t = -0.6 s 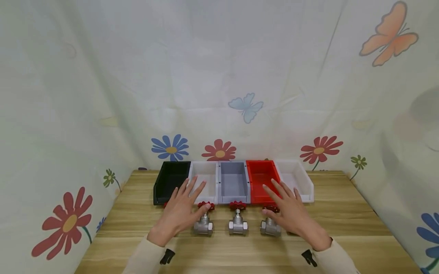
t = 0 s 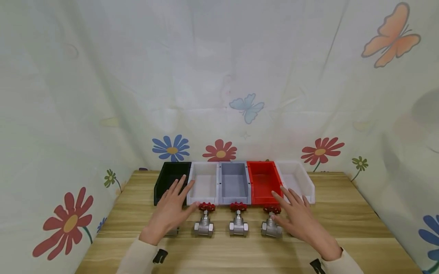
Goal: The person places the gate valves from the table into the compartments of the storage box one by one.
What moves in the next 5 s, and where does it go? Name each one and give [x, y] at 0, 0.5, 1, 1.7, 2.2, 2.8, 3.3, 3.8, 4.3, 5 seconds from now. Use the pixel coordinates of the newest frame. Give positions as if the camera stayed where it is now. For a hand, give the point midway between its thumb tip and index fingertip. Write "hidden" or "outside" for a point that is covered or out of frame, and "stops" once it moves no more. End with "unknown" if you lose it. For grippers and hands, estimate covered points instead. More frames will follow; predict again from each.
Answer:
black gate valve with red handwheel: [298, 224] [298, 224] [298, 224] [298, 224] [298, 224] [298, 225] [298, 225] [298, 225] [299, 220] [302, 207]
left hand: [193, 190] [182, 187] [172, 186] [158, 184] stops
right hand: [266, 203] [272, 207] [277, 213] [283, 222] [285, 225] [286, 228] [286, 229] [287, 230] [289, 226] [292, 214]

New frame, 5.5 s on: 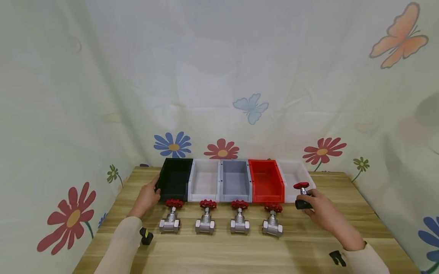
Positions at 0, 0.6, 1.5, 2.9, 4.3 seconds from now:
black gate valve with red handwheel: [304, 197] [303, 189] [301, 180] [296, 176] [291, 182]
right hand: [294, 204] [292, 196] [292, 186] [287, 180] [281, 185]

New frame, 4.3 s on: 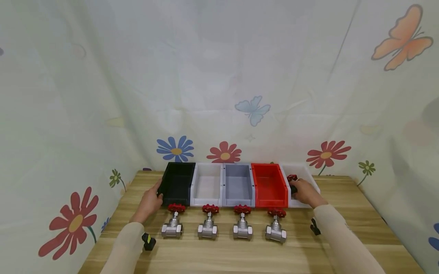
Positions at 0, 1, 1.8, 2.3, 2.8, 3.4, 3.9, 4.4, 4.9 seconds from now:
right hand: [284, 189] [285, 189] [288, 182] [287, 184] [281, 191] [276, 205] [271, 216] [268, 224] [268, 231]

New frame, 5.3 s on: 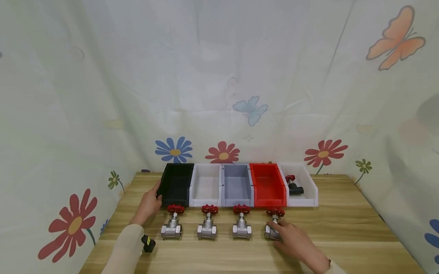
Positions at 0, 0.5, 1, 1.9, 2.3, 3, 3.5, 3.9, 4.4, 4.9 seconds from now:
silver gate valve with red handwheel: [275, 226] [275, 226] [275, 226] [276, 225] [276, 224] [276, 216] [276, 209] [275, 202] [274, 191] [272, 184]
right hand: [265, 232] [264, 230] [262, 230] [264, 229] [265, 230] [266, 222] [267, 216] [266, 209] [264, 199] [262, 191]

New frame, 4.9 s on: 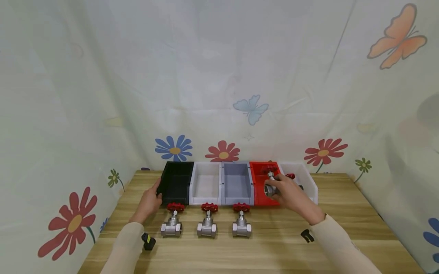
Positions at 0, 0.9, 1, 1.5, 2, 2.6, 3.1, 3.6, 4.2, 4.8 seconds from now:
silver gate valve with red handwheel: [272, 183] [269, 174] [269, 174] [268, 178] [266, 182] [264, 185] stops
right hand: [262, 190] [260, 181] [260, 181] [258, 183] [256, 186] [255, 188] [255, 187] [256, 187] [254, 180] [255, 176]

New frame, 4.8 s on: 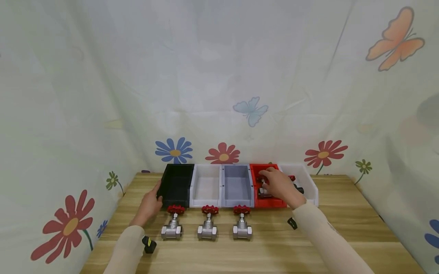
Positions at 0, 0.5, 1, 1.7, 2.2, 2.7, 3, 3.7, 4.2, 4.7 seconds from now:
right hand: [255, 178] [253, 180] [248, 191] [238, 210] [234, 219] [235, 226] [234, 228] [232, 230] stops

